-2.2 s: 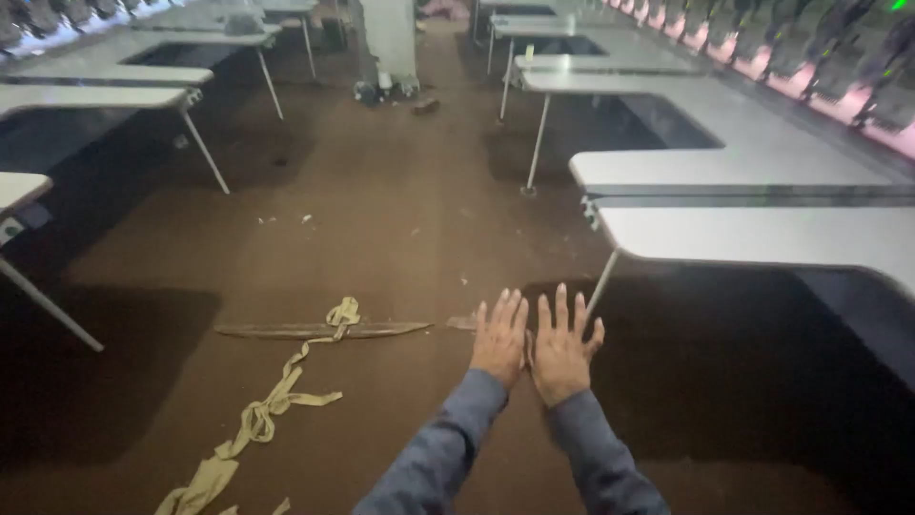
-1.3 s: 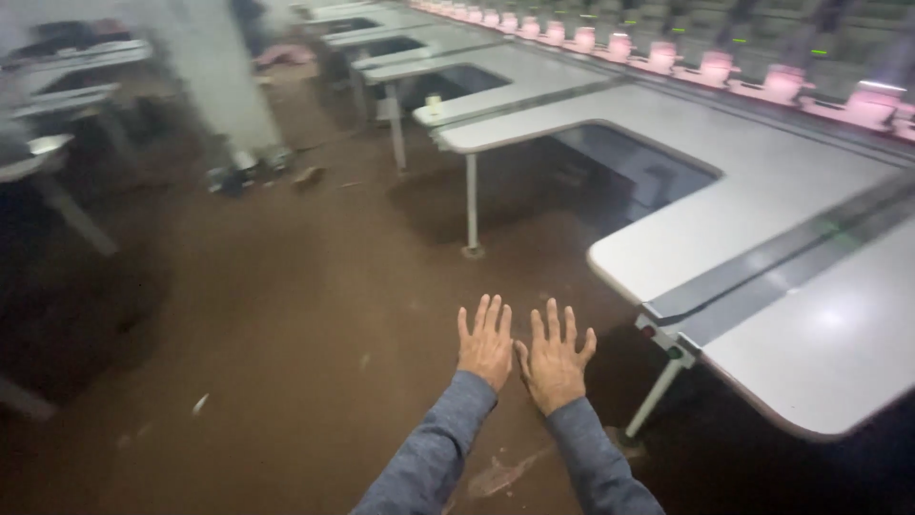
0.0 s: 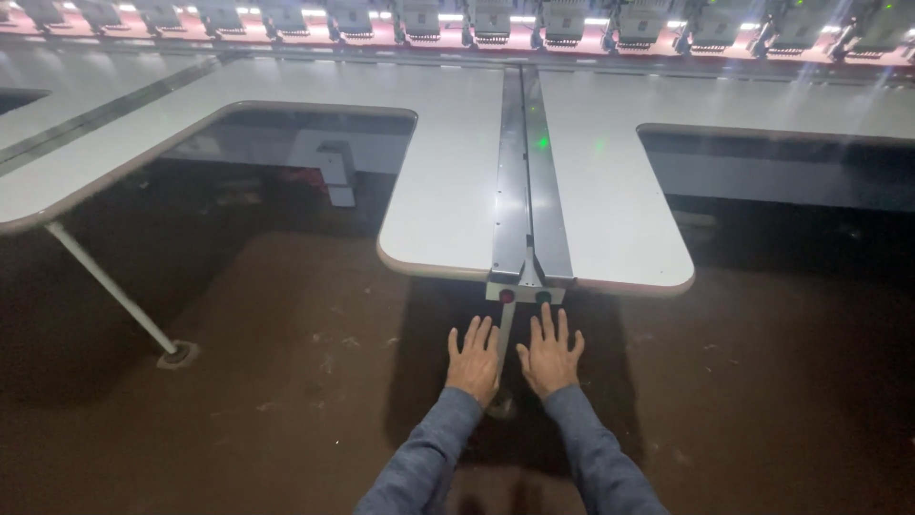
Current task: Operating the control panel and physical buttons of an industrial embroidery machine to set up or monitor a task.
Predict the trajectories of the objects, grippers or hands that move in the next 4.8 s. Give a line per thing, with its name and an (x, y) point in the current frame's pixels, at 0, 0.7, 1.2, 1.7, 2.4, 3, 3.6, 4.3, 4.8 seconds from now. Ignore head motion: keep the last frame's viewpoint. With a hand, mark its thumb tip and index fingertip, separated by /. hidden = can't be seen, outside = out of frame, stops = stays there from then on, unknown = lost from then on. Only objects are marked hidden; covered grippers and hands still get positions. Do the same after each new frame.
left hand: (494, 366)/(496, 330) (501, 353)/(503, 322) (488, 357)/(487, 310) (458, 361)/(458, 316) (470, 343)/(473, 307) (481, 354)/(480, 315) (529, 334)/(517, 308) (548, 333)/(530, 311) (547, 332)/(530, 309)
right hand: (520, 346)/(533, 321) (514, 346)/(524, 321) (504, 349)/(516, 317) (475, 357)/(487, 328) (485, 364)/(486, 323) (482, 351)/(488, 331) (491, 350)/(495, 330) (545, 359)/(547, 331) (566, 385)/(568, 352)

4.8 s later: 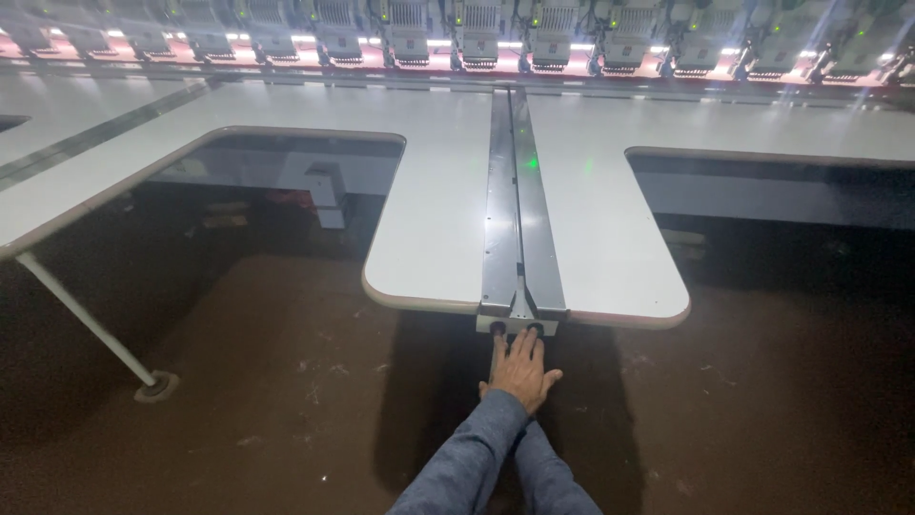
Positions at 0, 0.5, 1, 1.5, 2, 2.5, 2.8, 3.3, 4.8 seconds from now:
left hand: (561, 369)/(540, 343) (565, 370)/(541, 345) (547, 357)/(527, 334) (556, 423)/(553, 371) (881, 493)/(882, 434) outside outside outside outside
right hand: (580, 425)/(581, 388) (526, 404)/(530, 366) (495, 390)/(500, 353) (574, 407)/(594, 382) outside outside outside outside outside

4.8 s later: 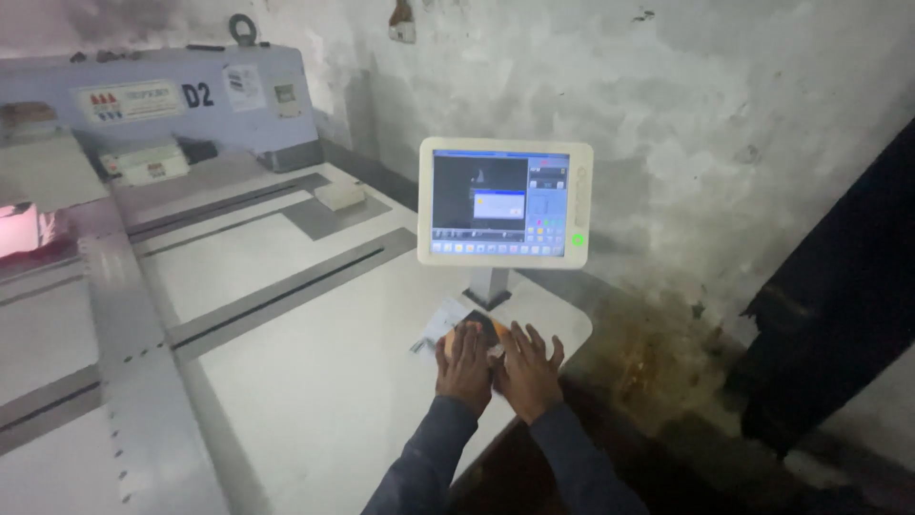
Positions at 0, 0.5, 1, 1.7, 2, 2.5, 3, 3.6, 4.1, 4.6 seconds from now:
left hand: (484, 362)/(479, 327) (491, 320)/(477, 283) (486, 286)/(469, 268) (461, 261)/(461, 255) (450, 268)/(450, 258) (454, 274)/(452, 262) (451, 279)/(448, 266) (445, 288)/(438, 265) (481, 289)/(479, 269) (466, 255)/(440, 242)
right hand: (493, 359)/(501, 332) (487, 301)/(489, 286) (489, 275)/(491, 260) (504, 254)/(504, 243) (522, 245)/(522, 232) (523, 232)/(525, 208) (496, 258)/(497, 237) (456, 276)/(451, 252) (523, 277)/(517, 255) (566, 272)/(564, 251)

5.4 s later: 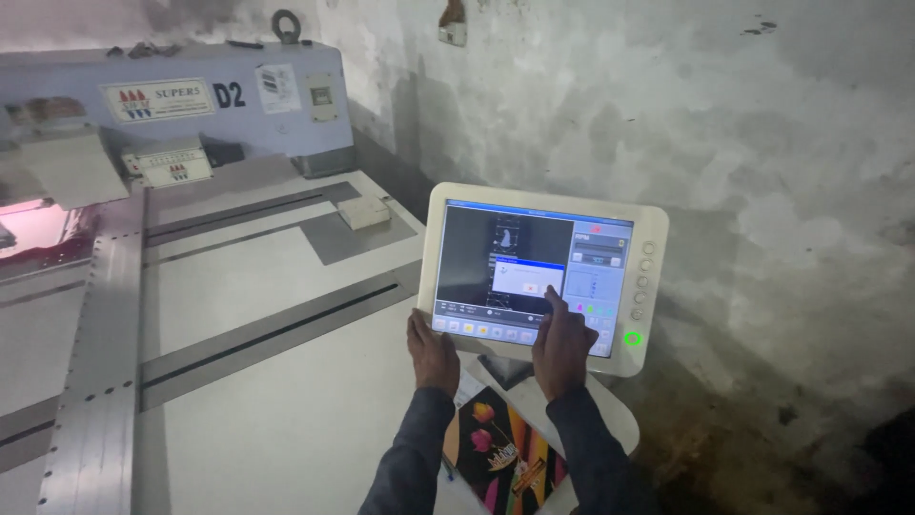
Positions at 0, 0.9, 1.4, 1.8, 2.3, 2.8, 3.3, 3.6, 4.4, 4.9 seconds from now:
left hand: (446, 338)/(414, 311) (442, 347)/(419, 310) (450, 349)/(417, 313) (467, 349)/(417, 314) stops
right hand: (547, 319)/(547, 295) (516, 382)/(516, 354) (497, 383)/(497, 351) (550, 378)/(561, 348) (536, 366)/(542, 338) (500, 343)/(501, 312) (515, 337)/(521, 309) (530, 332)/(537, 304) (498, 328)/(504, 300) (489, 324)/(494, 295)

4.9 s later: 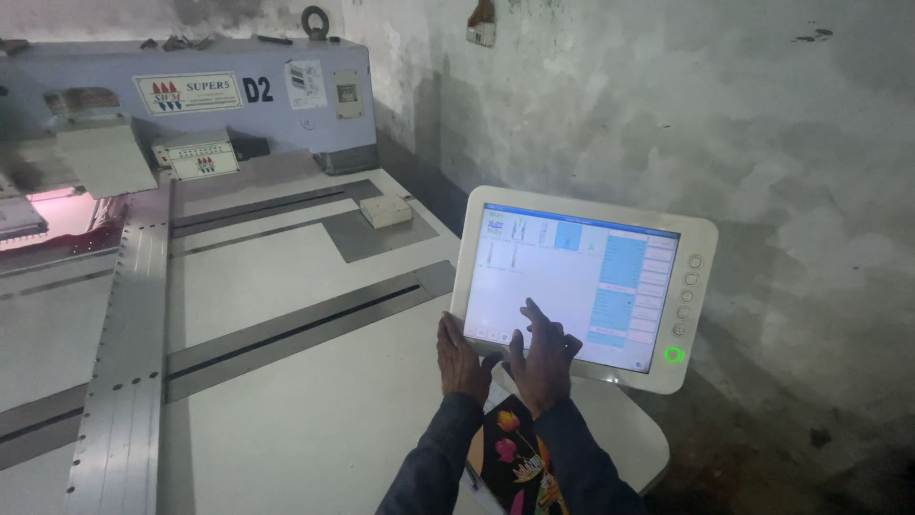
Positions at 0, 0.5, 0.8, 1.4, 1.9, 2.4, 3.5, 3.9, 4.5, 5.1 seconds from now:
right hand: (518, 333)/(525, 303) (509, 308)/(514, 280) (505, 302)/(510, 276) (505, 296)/(510, 266) (544, 338)/(548, 312) (572, 371)/(579, 339) (615, 373)/(625, 347) (592, 353)/(594, 332) (579, 352)/(584, 331) (576, 372)/(585, 348)

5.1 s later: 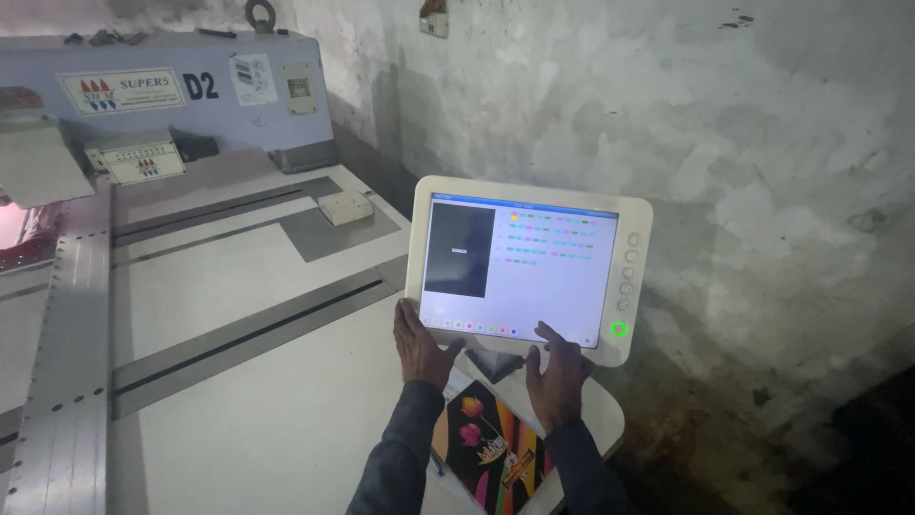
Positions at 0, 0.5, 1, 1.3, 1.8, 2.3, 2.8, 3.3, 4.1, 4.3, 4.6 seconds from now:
right hand: (531, 351)/(538, 328) (547, 375)/(555, 348) (565, 366)/(573, 342) (556, 367)/(561, 348) (530, 349)/(536, 324) (519, 340)/(521, 313) (565, 361)/(570, 339) (576, 370)/(579, 350) (560, 374)/(568, 347) (566, 373)/(571, 351) (559, 373)/(568, 346)

